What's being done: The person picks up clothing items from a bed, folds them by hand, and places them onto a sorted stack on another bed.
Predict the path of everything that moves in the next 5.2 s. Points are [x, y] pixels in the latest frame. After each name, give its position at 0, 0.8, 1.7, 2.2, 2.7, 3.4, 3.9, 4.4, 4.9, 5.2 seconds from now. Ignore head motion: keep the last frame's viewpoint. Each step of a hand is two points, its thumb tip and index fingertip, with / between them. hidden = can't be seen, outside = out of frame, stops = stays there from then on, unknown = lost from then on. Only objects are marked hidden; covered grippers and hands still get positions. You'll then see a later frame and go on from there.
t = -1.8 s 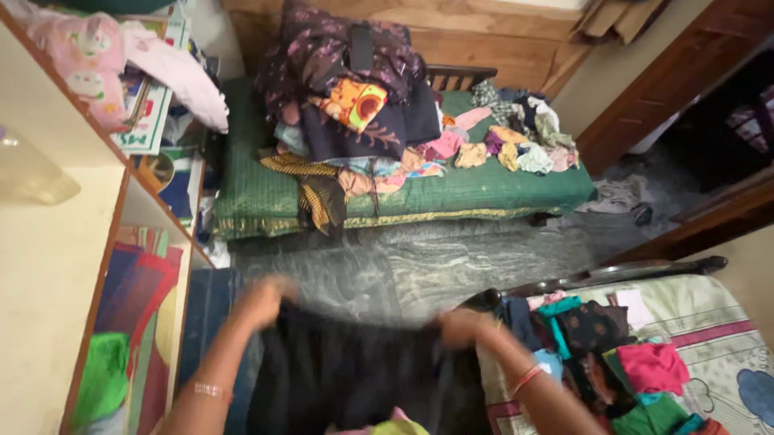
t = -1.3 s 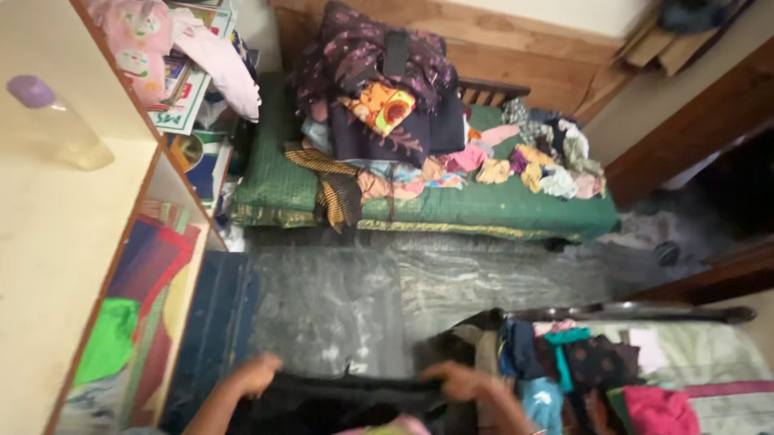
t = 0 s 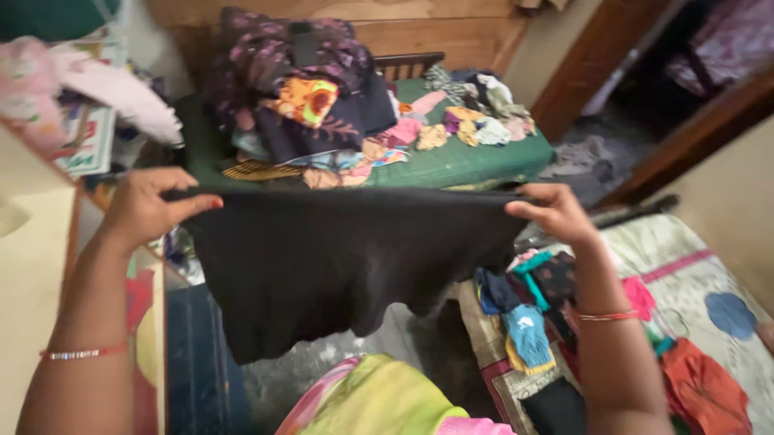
black garment: [351, 260] [404, 293] [412, 261] [391, 406] [399, 332] [487, 428] outside outside [587, 399] [578, 410]
left hand: [222, 206]/[200, 195] [383, 250]/[382, 258] [405, 202]/[396, 169] [355, 390]/[363, 387] [342, 333]/[360, 316] [475, 369]/[488, 370] [512, 389]/[536, 356] [539, 398]/[555, 389] [542, 384]/[555, 374] [529, 410]/[529, 386]
right hand: [511, 209]/[514, 205] [426, 256]/[437, 256] [487, 213]/[477, 180] [447, 396]/[436, 383] [457, 355]/[453, 343] outside outside outside outside outside/[569, 434]

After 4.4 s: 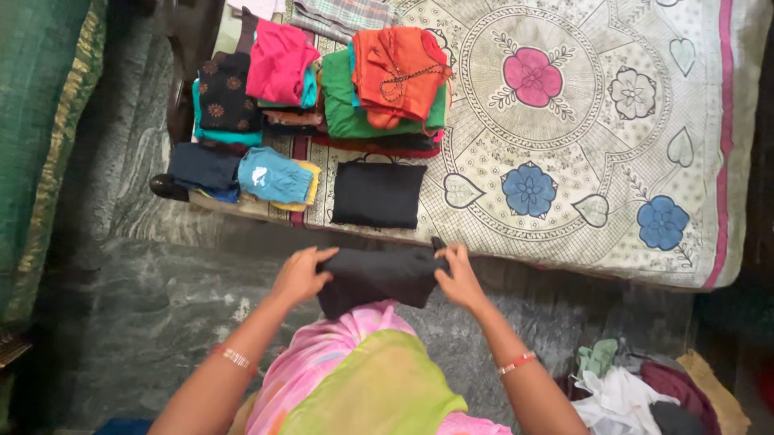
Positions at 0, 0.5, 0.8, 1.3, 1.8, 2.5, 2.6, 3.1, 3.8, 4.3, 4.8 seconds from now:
black garment: [377, 278] [382, 182] [384, 197] [384, 197] [384, 197] hidden hidden hidden hidden hidden hidden
left hand: [329, 276]/[335, 248] [339, 227]/[341, 201] [352, 254]/[339, 228] [206, 278]/[197, 246] outside outside outside outside outside outside outside
right hand: [438, 270]/[438, 254] [430, 229]/[427, 207] [395, 254]/[392, 229] [217, 274]/[213, 240] outside outside outside outside outside outside outside

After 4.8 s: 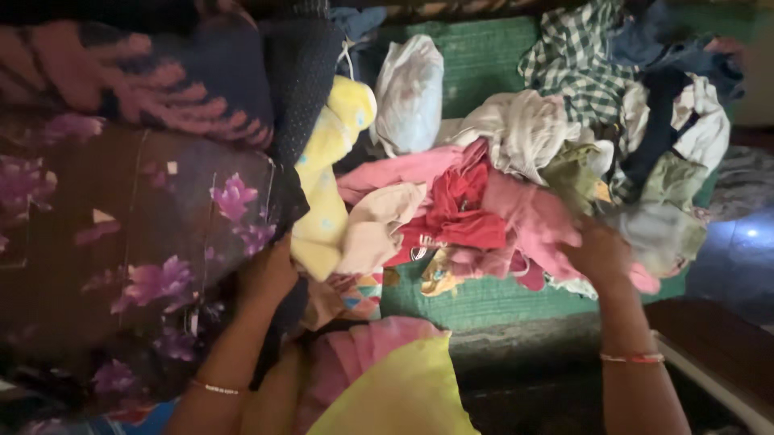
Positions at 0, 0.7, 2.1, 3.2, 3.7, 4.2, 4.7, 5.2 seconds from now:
small blue drawstring shorts: hidden hidden [442, 295] outside outside outside outside hidden
pink garment: [532, 224] [561, 221] stops
red garment: [457, 211] [457, 211] [460, 308] [537, 174] [537, 174] [537, 174] [537, 174] hidden
small grey cloth: [647, 227] [616, 184] [616, 184] [616, 184] hidden hidden hidden hidden
left hand: [289, 258]/[291, 226] [288, 318]/[285, 303] [423, 330]/[418, 301] outside outside outside outside outside
right hand: [555, 235]/[582, 214] [350, 110]/[349, 83] [496, 327]/[491, 320] outside outside outside outside outside

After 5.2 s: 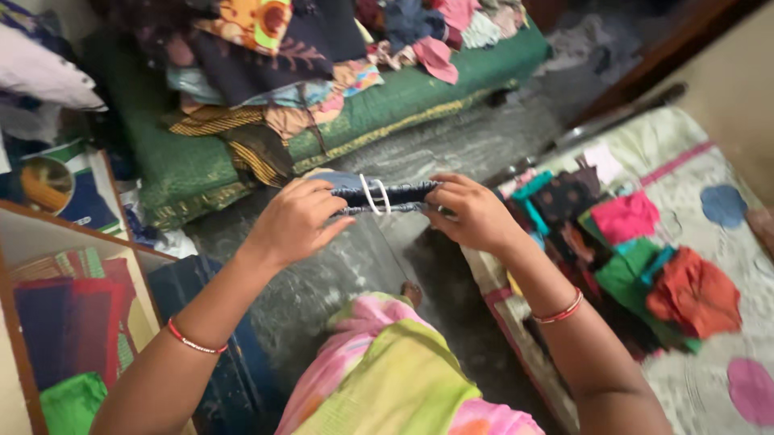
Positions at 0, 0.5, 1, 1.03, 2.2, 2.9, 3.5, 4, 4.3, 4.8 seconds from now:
small blue drawstring shorts: [381, 197] [484, 297] [513, 263] [512, 263] [533, 244] [547, 232] [564, 209] hidden hidden hidden
slate blue garment: [411, 21] [411, 21] [411, 21] [411, 21] [411, 21] [411, 21] [411, 21] [411, 21] [411, 21] [400, 32]
left hand: [350, 223]/[342, 209] [429, 284]/[484, 262] [474, 252]/[470, 232] [479, 250]/[471, 233] [482, 248]/[485, 230] [515, 247]/[513, 232] [494, 165]/[496, 151] [410, 75]/[407, 66] [408, 52]/[402, 41] [407, 52]/[404, 50]
right hand: [428, 216]/[428, 202] [508, 250]/[511, 236] [476, 275]/[491, 240] [468, 279]/[485, 241] [545, 277]/[539, 264] [541, 254]/[557, 258] [500, 161]/[502, 153] [408, 83]/[408, 76] [402, 63]/[404, 56] [422, 52]/[431, 33]

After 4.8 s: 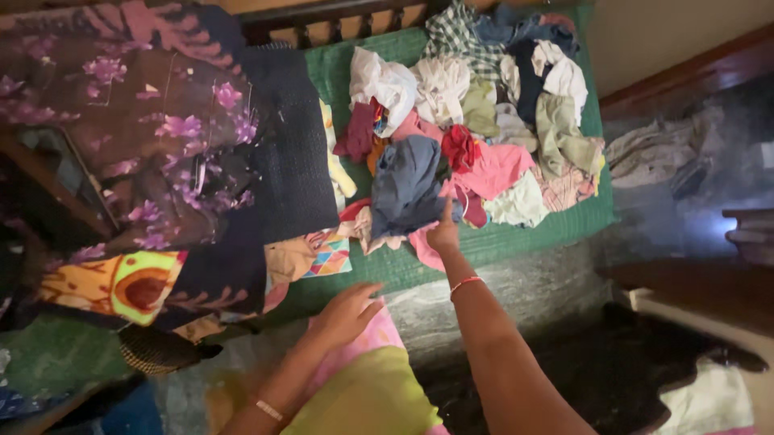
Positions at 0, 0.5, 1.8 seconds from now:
slate blue garment: [406, 185] [408, 150] outside
left hand: [379, 305]/[380, 286] [328, 297]/[328, 276] outside
right hand: [429, 223]/[455, 193] [417, 151]/[432, 162] outside

